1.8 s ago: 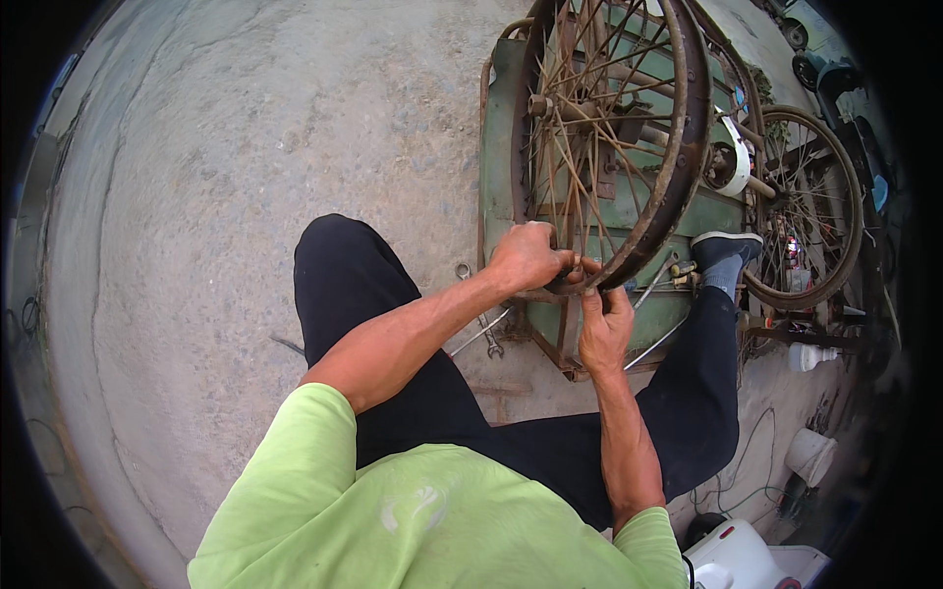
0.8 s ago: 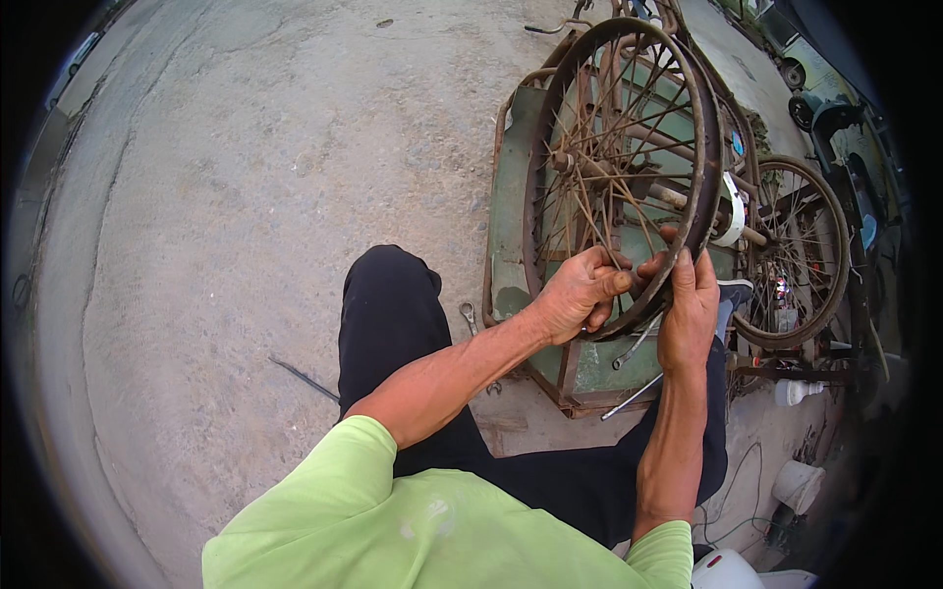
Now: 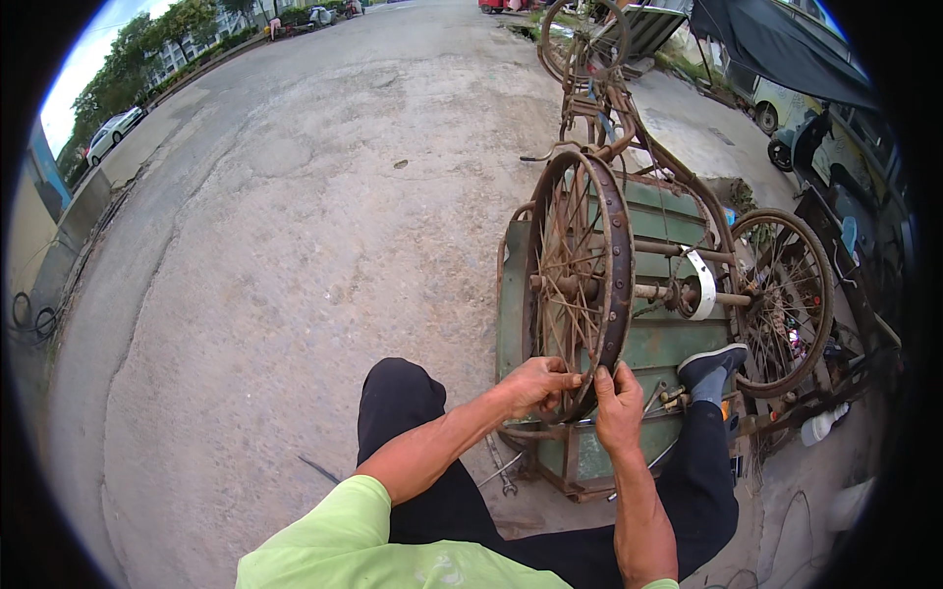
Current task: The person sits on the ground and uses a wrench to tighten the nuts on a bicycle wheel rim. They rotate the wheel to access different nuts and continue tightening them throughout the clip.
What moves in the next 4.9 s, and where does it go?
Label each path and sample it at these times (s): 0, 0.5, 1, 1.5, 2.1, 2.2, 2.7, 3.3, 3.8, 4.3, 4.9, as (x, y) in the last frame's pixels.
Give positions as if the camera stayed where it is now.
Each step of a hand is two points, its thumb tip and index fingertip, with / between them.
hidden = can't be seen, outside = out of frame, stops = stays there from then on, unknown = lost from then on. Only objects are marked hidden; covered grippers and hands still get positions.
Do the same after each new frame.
round metal spoke wrench: (561, 386) (545, 394) (539, 390) (537, 391) (539, 391) (537, 391) (537, 385) (536, 392) (522, 383) (537, 392) hidden
left hand: (583, 376)/(568, 381) (559, 398)/(555, 394) (553, 399)/(543, 390) (552, 397)/(544, 390) (553, 397)/(546, 390) (552, 397)/(543, 392) (554, 387)/(542, 384) (553, 383)/(545, 389) (524, 363)/(527, 372) (553, 364)/(548, 374) (554, 365)/(547, 375)
right hand: (598, 367)/(592, 375) (573, 405)/(575, 400) (571, 410)/(574, 403) (572, 408)/(575, 403) (572, 408)/(575, 404) (572, 406)/(575, 405) (574, 407)/(577, 404) (575, 408)/(577, 403) (584, 407)/(579, 396) (598, 394)/(589, 388) (590, 385)/(584, 380)

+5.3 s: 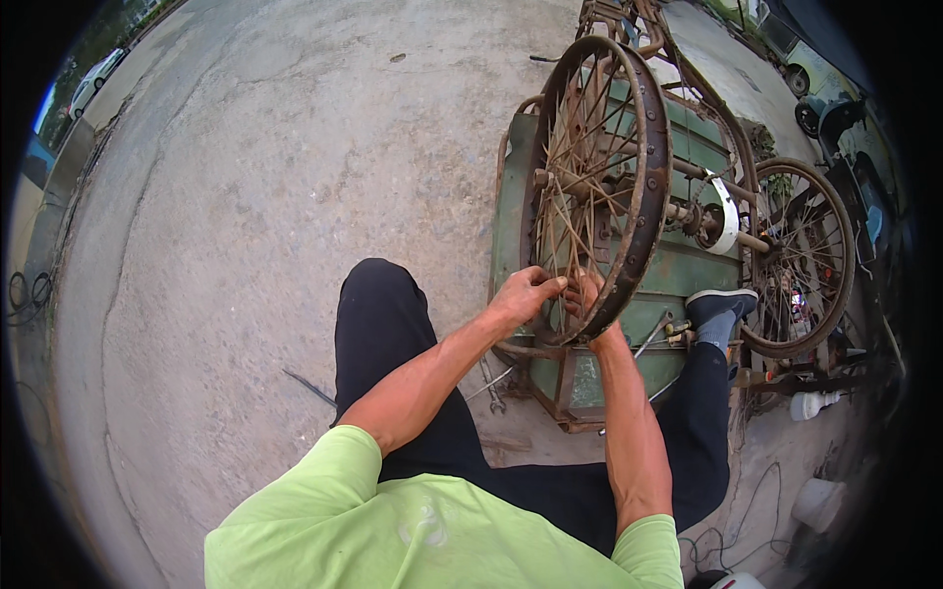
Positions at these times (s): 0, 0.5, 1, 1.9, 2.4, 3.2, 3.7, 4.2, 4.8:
rusty spoked wheel rim without tire: (597, 188) (599, 189) (573, 220) (537, 186) stops
blue-handled screwdriver: (638, 353) (638, 353) (613, 343) (626, 336) (630, 329) (628, 329) (627, 327) stops
left hand: (564, 277)/(553, 290) (565, 270)/(556, 287) (550, 267)/(546, 281) (524, 252)/(533, 273) (529, 252)/(537, 273) (522, 251)/(532, 273) (523, 250)/(534, 273) (527, 252)/(538, 274) (533, 252)/(538, 275)
right hand: (576, 271)/(570, 273) (570, 277)/(559, 279) (581, 348)/(586, 331) (590, 343)/(599, 332) (597, 343)/(605, 330) (588, 335)/(593, 328) stops

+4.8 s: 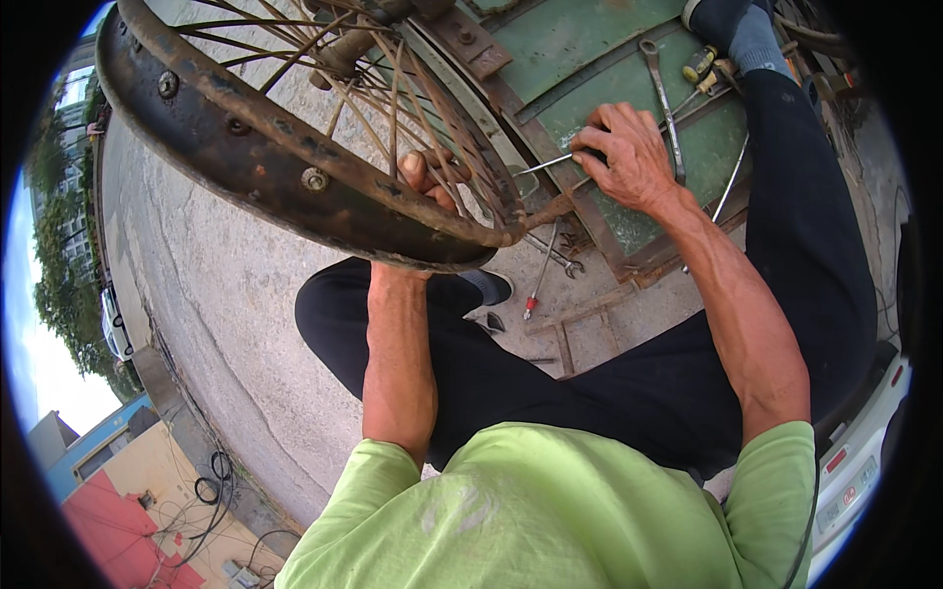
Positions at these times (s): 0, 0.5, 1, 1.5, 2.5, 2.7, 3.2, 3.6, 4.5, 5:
left hand: (399, 152)/(445, 155) (393, 156)/(440, 155) (395, 153)/(441, 154) (389, 156)/(435, 156) (316, 143)/(393, 135) (282, 145)/(369, 124) (233, 125)/(310, 80) (350, 164)/(390, 156) (453, 173)/(479, 176) (418, 182)/(462, 196)

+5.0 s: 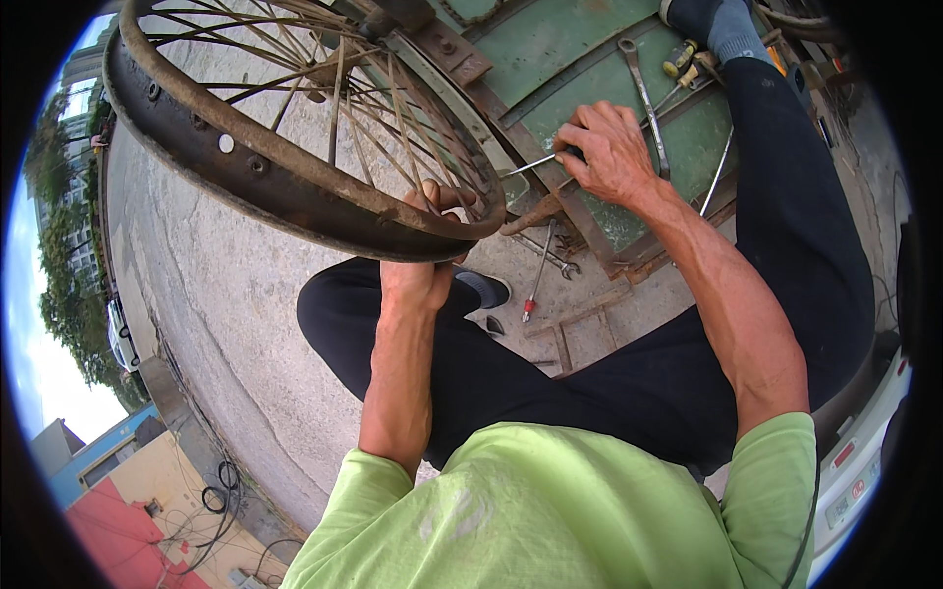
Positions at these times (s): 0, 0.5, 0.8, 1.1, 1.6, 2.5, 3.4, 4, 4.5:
round metal spoke wrench: hidden hidden (378, 262) (330, 246) hidden hidden (434, 271) hidden hidden
left hand: (406, 186)/(449, 198) (370, 187)/(423, 198) (308, 194)/(368, 176) (257, 184)/(308, 147) (188, 173)/(217, 119) (441, 186)/(457, 186) (414, 220)/(442, 211) (447, 196)/(469, 196) (444, 199)/(477, 197)

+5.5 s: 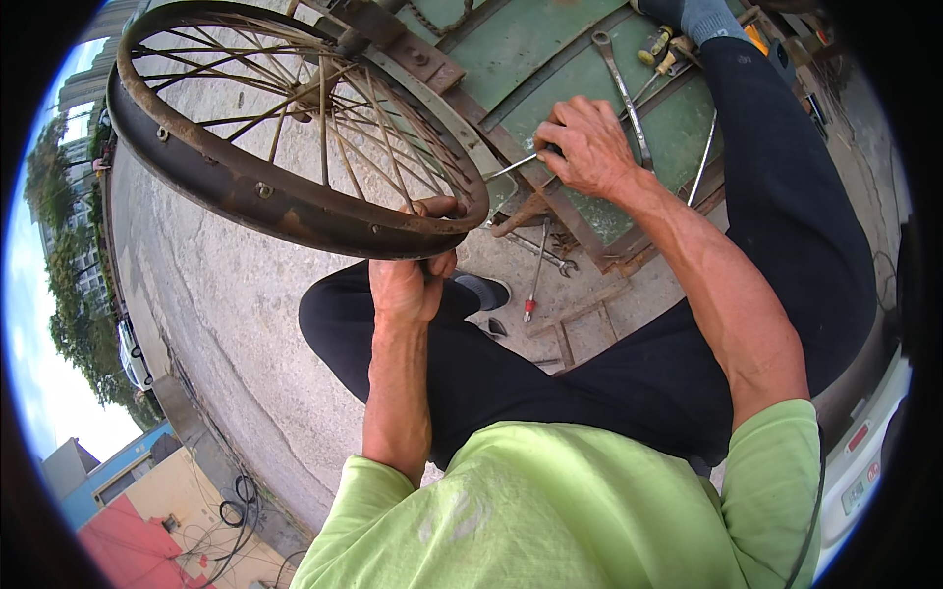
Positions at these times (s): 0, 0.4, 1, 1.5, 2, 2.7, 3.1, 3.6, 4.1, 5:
round metal spoke wrench: (424, 267) (402, 272) (338, 267) (261, 237) (212, 208) hidden hidden (166, 135) (178, 131) (146, 138)
left hand: (402, 209)/(449, 205) (373, 217)/(425, 200) (277, 203)/(351, 170) (186, 178)/(235, 131) (145, 151)/(179, 104) (113, 107)/(136, 69) (119, 90)/(144, 53) (116, 98)/(144, 61) stops

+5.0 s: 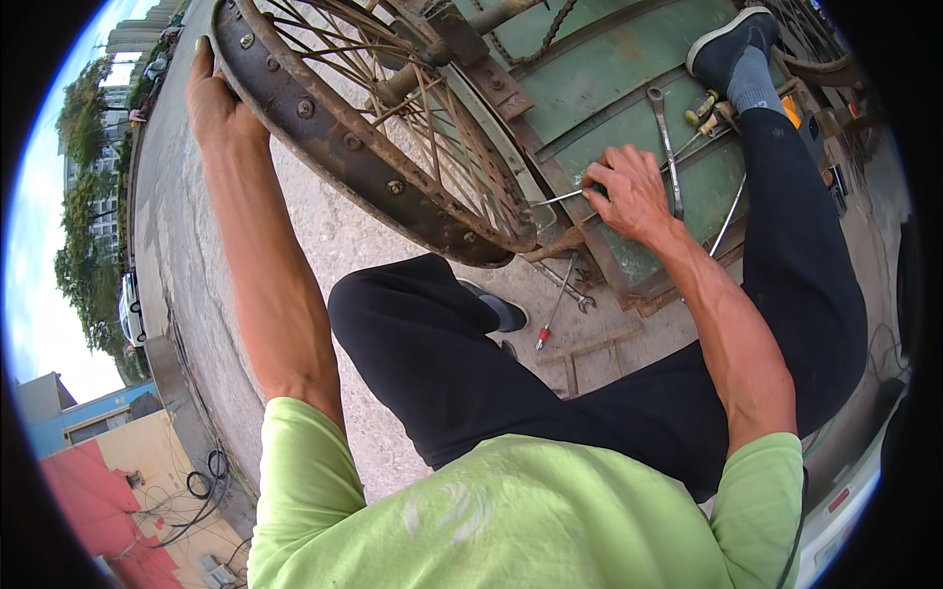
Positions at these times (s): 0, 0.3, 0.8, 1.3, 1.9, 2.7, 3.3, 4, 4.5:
round metal spoke wrench: (228, 85) hidden hidden hidden (432, 257) (362, 229) (465, 278) (384, 244) (389, 239)
left hand: (207, 42)/(244, 15) (295, 129)/(332, 108) (472, 189)/(497, 188) (457, 191)/(496, 194) (387, 179)/(457, 173) (303, 174)/(357, 137) (454, 232)/(493, 221) (330, 182)/(399, 159) (338, 178)/(393, 159)

